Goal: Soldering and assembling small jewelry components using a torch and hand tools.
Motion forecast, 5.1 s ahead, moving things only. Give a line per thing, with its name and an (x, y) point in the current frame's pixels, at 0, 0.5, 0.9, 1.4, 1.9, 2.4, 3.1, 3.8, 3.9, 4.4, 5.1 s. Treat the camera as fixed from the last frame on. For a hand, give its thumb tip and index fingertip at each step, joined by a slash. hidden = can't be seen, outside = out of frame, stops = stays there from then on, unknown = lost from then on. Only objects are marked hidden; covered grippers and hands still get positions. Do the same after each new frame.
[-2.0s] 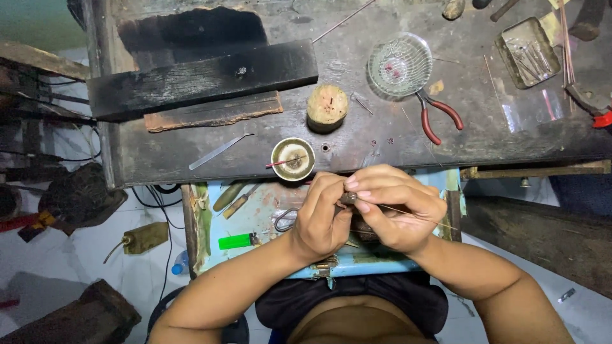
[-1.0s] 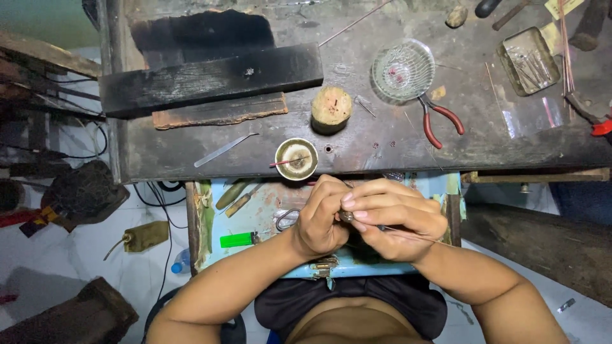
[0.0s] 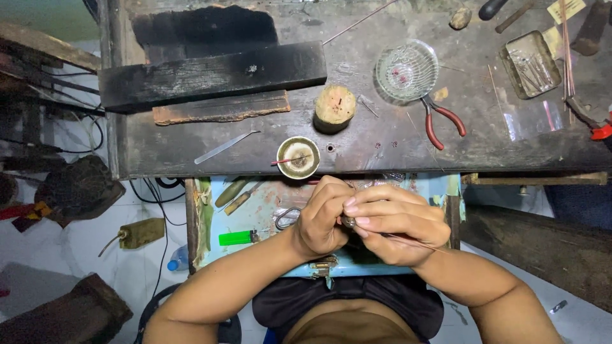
worn pliers with faded red handles: (345, 222) (346, 228) (346, 240) (343, 246) (339, 246) (338, 247) (340, 216) (336, 216) stops
thin copper wire: (402, 240) (401, 246) (401, 258) (406, 241) (404, 242) (401, 244) (414, 221) (412, 215) stops
left hand: (350, 214)/(358, 203) (350, 223)/(358, 209) (367, 233)/(351, 234) (359, 244)/(353, 244) (349, 244)/(346, 241) (347, 246)/(338, 243) (362, 223)/(361, 217) (357, 214)/(361, 216) stops
right hand: (350, 223)/(356, 227) (352, 231)/(357, 234) (352, 248)/(355, 246) (347, 258)/(346, 234) (346, 258)/(347, 242) (344, 258)/(353, 254) (359, 221)/(367, 221) (355, 217)/(363, 215) stops

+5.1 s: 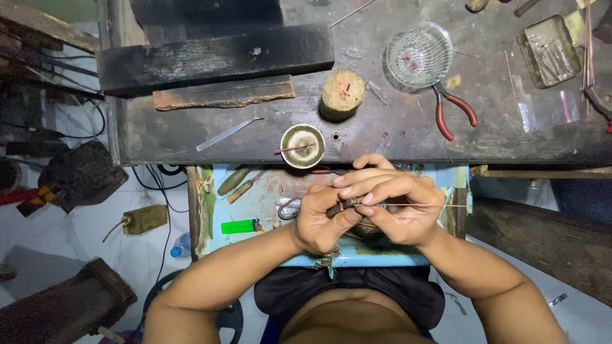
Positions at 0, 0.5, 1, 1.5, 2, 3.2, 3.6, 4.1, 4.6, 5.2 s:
worn pliers with faded red handles: (338, 207) (338, 210) (350, 202) (344, 218) (337, 237) stops
thin copper wire: (414, 204) (412, 208) (431, 202) hidden hidden hidden hidden (333, 166) (327, 186) (341, 189)
tiny square jewelry setting: (403, 134) (403, 134) (403, 134) (403, 134) (403, 134) (403, 134) (403, 134) (381, 151) (355, 173) (354, 187)
light blue tool drawer: (326, 217) (326, 217) (326, 217) (326, 217) (326, 217) (326, 218) (326, 232) stops
left hand: (362, 209)/(368, 208) (360, 210)/(365, 208) (369, 210)/(379, 200) (372, 226)/(377, 219) (345, 187)/(355, 181) (295, 151)/(318, 159) (306, 155)/(329, 155) (312, 167)/(324, 168) (320, 182)/(330, 186) (323, 192)/(339, 197)
right hand: (360, 209)/(366, 206) (357, 210)/(364, 210) (375, 193)/(381, 193) (385, 145)/(383, 146) (366, 182)/(364, 166) (318, 264)/(318, 263) (317, 289)/(321, 271) (404, 137)/(402, 126) (356, 174)/(354, 164) (353, 192)/(357, 180)

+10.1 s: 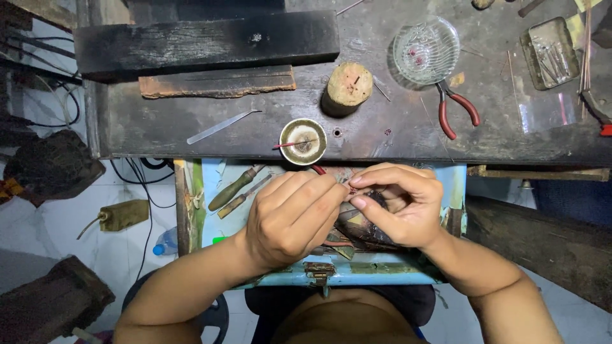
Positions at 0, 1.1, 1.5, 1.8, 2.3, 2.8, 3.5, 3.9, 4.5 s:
worn pliers with faded red handles: (339, 240) (339, 240) (339, 240) (339, 240) (339, 240) (339, 240) (356, 243) (364, 231) (387, 200)
thin copper wire: (351, 194) (351, 191) (351, 191) (352, 191) (354, 190) (358, 186) (363, 145) (362, 153) (362, 173)
tiny square jewelry setting: (353, 189) (353, 190) (353, 190) (354, 190) (357, 189) hidden hidden hidden (403, 186)
left hand: (339, 196)/(346, 190) (339, 194)/(343, 190) (340, 196)/(344, 190) (340, 194)/(345, 190) (345, 198)/(348, 191) (350, 210)/(352, 197) (349, 239)/(354, 235) (379, 249)/(387, 232) (384, 208)/(394, 188)
right hand: (353, 195)/(356, 186) (353, 195)/(357, 185) (355, 194)/(357, 185) (354, 194)/(357, 187) (360, 192)/(362, 187) (366, 186)/(370, 181) (413, 162)/(418, 156) (424, 171)/(428, 167) (409, 188)/(414, 182)

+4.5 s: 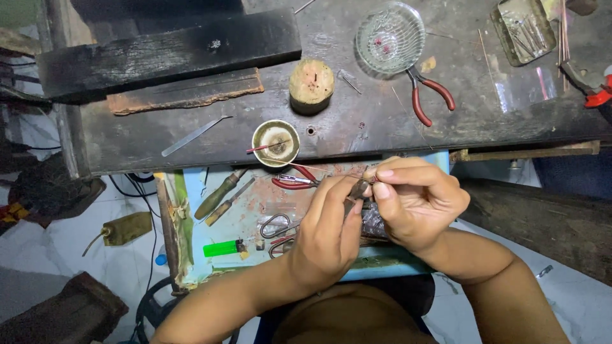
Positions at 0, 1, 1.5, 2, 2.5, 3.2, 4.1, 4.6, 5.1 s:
worn pliers with faded red handles: (355, 196) (355, 208) (355, 211) (351, 197) (349, 192) (349, 193) (317, 195) (314, 193) (320, 216)
thin copper wire: (330, 171) (310, 191) (308, 193) (315, 175) (310, 168) (311, 169) (281, 167) (279, 166) (277, 202)
tiny square jewelry setting: (373, 181) (368, 204) (369, 207) (365, 186) (362, 180) (362, 181) (347, 145) (349, 146) (344, 150)
left hand: (353, 205)/(362, 183) (356, 216)/(362, 186) (357, 215)/(363, 186) (353, 201)/(360, 185) (352, 196)/(361, 186) (354, 197)/(361, 186) (333, 195)/(327, 195) (328, 189)/(322, 194) (326, 201)/(326, 213)
right hand: (379, 181)/(384, 175) (365, 211)/(373, 205) (364, 215)/(372, 208) (365, 189)/(371, 185) (360, 183)/(368, 179) (362, 183)/(368, 179) (351, 149)/(351, 141) (352, 152)/(357, 137) (323, 217)/(333, 204)

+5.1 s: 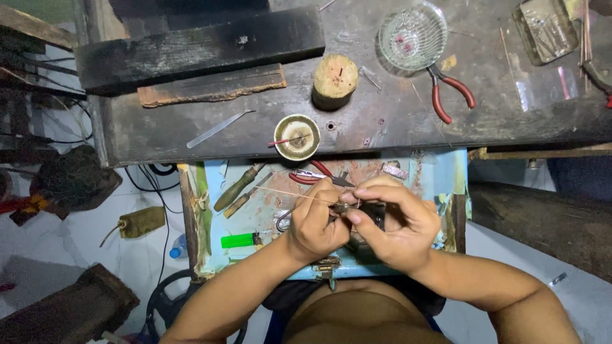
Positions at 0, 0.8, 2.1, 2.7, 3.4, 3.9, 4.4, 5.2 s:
worn pliers with faded red handles: (339, 209) (342, 240) (330, 197) (332, 197) (332, 201) (334, 199) (295, 202) (256, 205)
thin copper wire: (298, 195) (306, 187) (346, 151) (348, 149) (349, 151) (350, 148) (376, 109) (345, 126)
metal scissors: (307, 220) (307, 220) (307, 220) (307, 220) (307, 220) (307, 220) (307, 220) (324, 226)
left hand: (345, 195)/(345, 207) (345, 227)/(345, 234) (337, 209)/(345, 192) (338, 207)/(344, 199) (341, 208)/(342, 210) (344, 206)/(345, 209) (331, 217)/(340, 206) (307, 244)/(296, 241)
right hand: (344, 209)/(354, 197) (352, 246)/(361, 229) (346, 196)/(357, 186) (343, 200)/(354, 192) (345, 200)/(351, 200) (346, 199)/(356, 193) (369, 166)/(377, 157) (387, 148)/(397, 136)

